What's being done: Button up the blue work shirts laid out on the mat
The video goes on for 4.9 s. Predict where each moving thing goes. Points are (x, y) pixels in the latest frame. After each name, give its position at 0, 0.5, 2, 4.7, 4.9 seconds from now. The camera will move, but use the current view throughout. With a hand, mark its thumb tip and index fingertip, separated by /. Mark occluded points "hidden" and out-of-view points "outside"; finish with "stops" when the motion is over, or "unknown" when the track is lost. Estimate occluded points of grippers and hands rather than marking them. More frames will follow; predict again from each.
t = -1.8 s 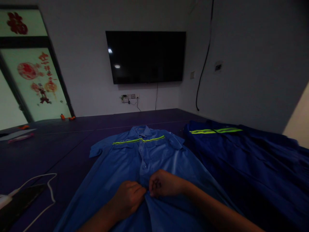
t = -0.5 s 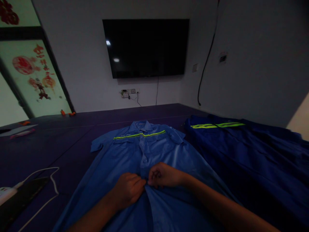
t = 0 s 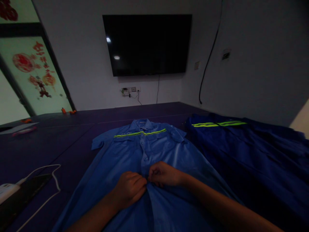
left hand: (146, 185)/(145, 187) (145, 185)/(143, 189) (147, 188)/(146, 187) outside/(149, 223) outside/(148, 222)
right hand: (150, 181)/(150, 183) (147, 179)/(150, 182) (152, 181)/(147, 185) (163, 225)/outside (164, 221)/outside

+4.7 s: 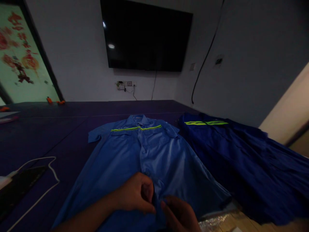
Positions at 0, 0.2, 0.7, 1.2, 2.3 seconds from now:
left hand: (160, 219)/(149, 203) (158, 214)/(148, 202) (154, 209)/(148, 200) (154, 211)/(151, 205) (154, 214)/(154, 212)
right hand: (161, 203)/(160, 213) (161, 200)/(161, 209) (159, 205)/(160, 215) (158, 208)/(155, 211) (160, 214)/(156, 214)

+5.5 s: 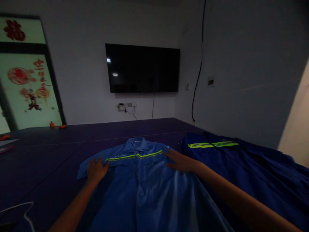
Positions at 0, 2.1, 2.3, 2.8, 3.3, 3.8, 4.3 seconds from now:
light blue work shirt with reflective stripe: (141, 191) hidden hidden (271, 159) (258, 177) (271, 190) (271, 190)

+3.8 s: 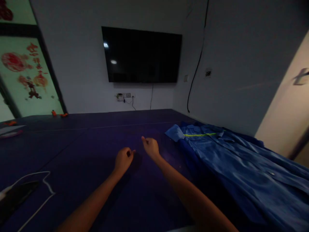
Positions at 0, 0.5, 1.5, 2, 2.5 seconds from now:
left hand: (134, 151)/(132, 157) (128, 164)/(131, 166) (129, 165)/(132, 169) stops
right hand: (143, 138)/(144, 147) (129, 161)/(132, 169) (129, 162)/(132, 170) (129, 162)/(132, 170) (131, 160)/(134, 166)

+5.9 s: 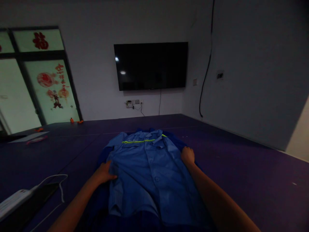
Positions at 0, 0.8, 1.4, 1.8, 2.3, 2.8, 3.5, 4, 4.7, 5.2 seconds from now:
light blue work shirt with reflective stripe: (151, 173) (150, 171) (149, 165) (149, 163) (148, 164) (149, 163) (149, 165) (149, 163) stops
dark blue work shirt with reflective stripe: (100, 200) (185, 149) stops
left hand: (116, 178)/(116, 163) (138, 136)/(139, 134) (147, 147)/(144, 146) (146, 145)/(144, 147) (147, 143)/(149, 140) (146, 143)/(148, 140) (145, 142)/(145, 141) stops
right hand: (184, 150)/(184, 148) (160, 138)/(157, 138) (151, 144)/(149, 143) (151, 143)/(149, 143) (150, 144)/(145, 141) (149, 143)/(147, 143) (149, 143)/(147, 142) (150, 142)/(148, 142) (147, 142)/(145, 142) (147, 141)/(146, 142)

